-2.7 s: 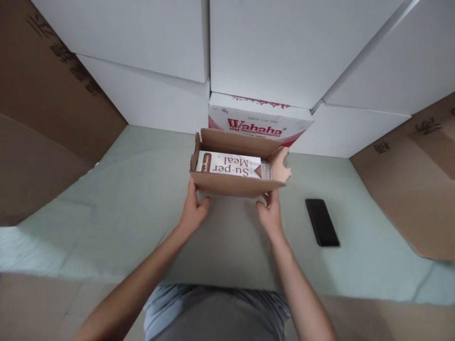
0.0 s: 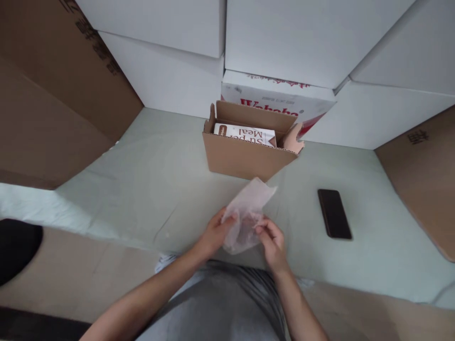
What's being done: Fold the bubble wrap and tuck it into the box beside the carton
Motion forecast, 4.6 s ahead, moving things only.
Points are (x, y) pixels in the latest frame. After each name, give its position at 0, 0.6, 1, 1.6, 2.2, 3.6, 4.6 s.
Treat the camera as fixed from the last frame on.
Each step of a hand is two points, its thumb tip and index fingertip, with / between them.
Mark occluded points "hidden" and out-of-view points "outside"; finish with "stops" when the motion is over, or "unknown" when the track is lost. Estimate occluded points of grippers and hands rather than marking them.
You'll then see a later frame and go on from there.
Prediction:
bubble wrap sheet: (247, 216) (256, 224) (242, 216) (237, 214) (240, 217) (237, 208) (237, 209)
left hand: (238, 216)/(239, 212) (237, 229)/(239, 211) (212, 207)/(212, 195) (233, 212)/(231, 191) (214, 238)/(221, 224) (206, 211)/(209, 202) (206, 217)/(211, 212)
right hand: (257, 227)/(255, 231) (251, 232)/(249, 223) (258, 218)/(269, 204) (240, 219)/(241, 201) (254, 224)/(254, 209) (262, 226)/(258, 216) (269, 226)/(263, 221)

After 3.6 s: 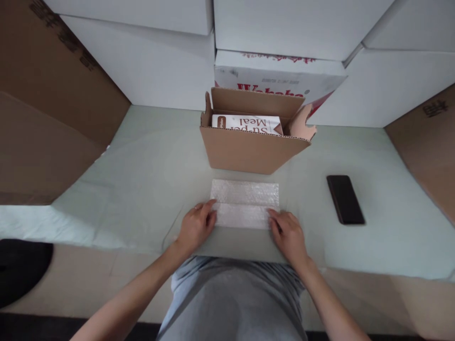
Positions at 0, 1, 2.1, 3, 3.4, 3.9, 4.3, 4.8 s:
left hand: (213, 211)/(215, 201) (213, 217)/(218, 212) (216, 203)/(213, 195) (245, 221)/(243, 199) (229, 247)/(232, 221) (233, 248)/(240, 232) (238, 241)/(242, 228) (239, 223)/(236, 232)
right hand: (272, 221)/(267, 210) (279, 221)/(273, 215) (275, 214)/(270, 202) (251, 230)/(251, 207) (259, 221)/(249, 205) (258, 238)/(246, 230) (255, 239)/(248, 232) (255, 230)/(255, 214)

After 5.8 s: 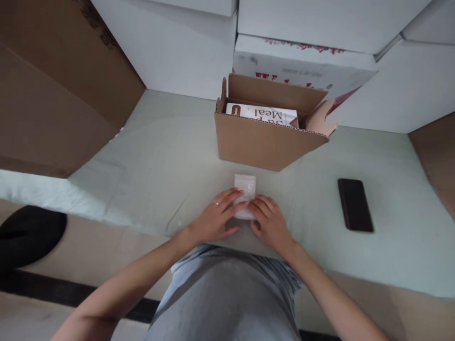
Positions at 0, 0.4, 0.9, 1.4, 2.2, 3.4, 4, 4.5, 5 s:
open brown cardboard box: (269, 127) (269, 127) (269, 127) (269, 127) (269, 127) (275, 134) (292, 182) (248, 155) (268, 134)
bubble wrap sheet: (245, 196) (245, 197) (244, 191) (249, 200) (321, 118) (303, 137) (333, 186) (294, 170) (302, 142)
left hand: (239, 223)/(244, 203) (236, 200)/(237, 185) (232, 181)/(231, 177) (245, 202)/(241, 182) (269, 140)/(264, 141) (274, 134)/(282, 117) (238, 192)/(236, 173) (224, 180)/(217, 161) (230, 163)/(216, 133)
right hand: (253, 219)/(245, 206) (256, 214)/(254, 196) (252, 203)/(247, 189) (258, 212)/(261, 198) (332, 113)/(338, 102) (330, 157)/(331, 138) (290, 205)/(289, 194) (277, 203)/(293, 188) (301, 175)/(316, 152)

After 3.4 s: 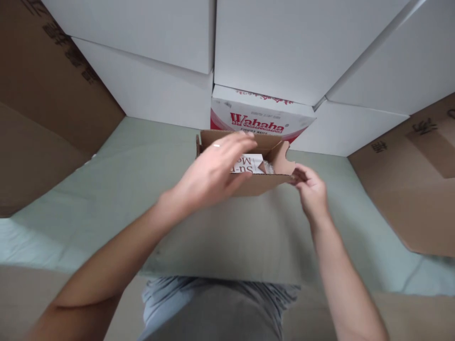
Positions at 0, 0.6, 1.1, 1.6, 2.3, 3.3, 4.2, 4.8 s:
open brown cardboard box: (247, 166) (266, 203) (226, 181) (242, 163) stops
bubble wrap sheet: (268, 168) (297, 205) (265, 193) (269, 169) hidden (246, 221) (234, 234) (232, 225)
left hand: (243, 171)/(249, 157) (218, 217)/(216, 198) (204, 207)/(197, 189) (210, 189)/(196, 163) (236, 176)/(238, 177) (240, 229)/(238, 204) (226, 223)/(227, 224) (220, 224)/(233, 212)
right hand: (292, 181)/(291, 166) (266, 224)/(265, 213) (254, 224)/(266, 208) (272, 197)/(281, 177) (269, 166)/(266, 165) (250, 231)/(247, 234) (235, 240)/(253, 212) (251, 233)/(246, 218)

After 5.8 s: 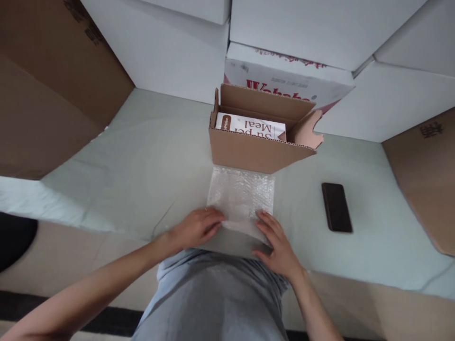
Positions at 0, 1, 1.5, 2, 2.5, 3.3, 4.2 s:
left hand: (218, 224)/(226, 222) (213, 203)/(213, 199) (222, 226)/(229, 210) (214, 216)/(222, 207) (215, 198)/(212, 203) (232, 224)/(244, 207) (234, 228)/(238, 219)
right hand: (253, 246)/(254, 223) (267, 215)/(264, 206) (268, 216)/(262, 208) (272, 224)/(267, 218) (270, 207)/(276, 197) (258, 220)/(255, 214) (245, 224)/(241, 216)

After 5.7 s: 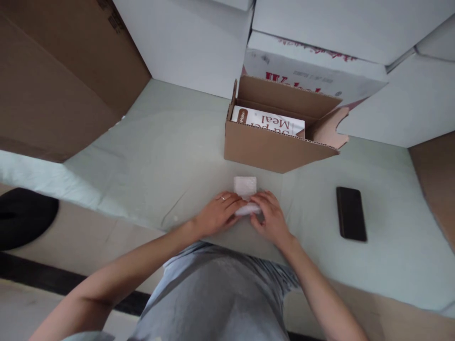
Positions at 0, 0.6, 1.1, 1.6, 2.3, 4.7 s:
open brown cardboard box: (280, 129) (280, 129) (280, 129) (280, 129) (280, 129) (248, 166)
bubble wrap sheet: (246, 196) (246, 191) (244, 195) (261, 222) (322, 128) (290, 182)
left hand: (240, 218)/(247, 204) (243, 182)/(241, 176) (249, 194)/(239, 179) (258, 232)/(264, 212) (229, 213)/(242, 210) (224, 191)/(214, 178)
right hand: (252, 212)/(247, 197) (249, 203)/(246, 187) (251, 209)/(248, 195) (272, 229)/(270, 208) (333, 121)/(327, 114) (276, 208)/(285, 194)

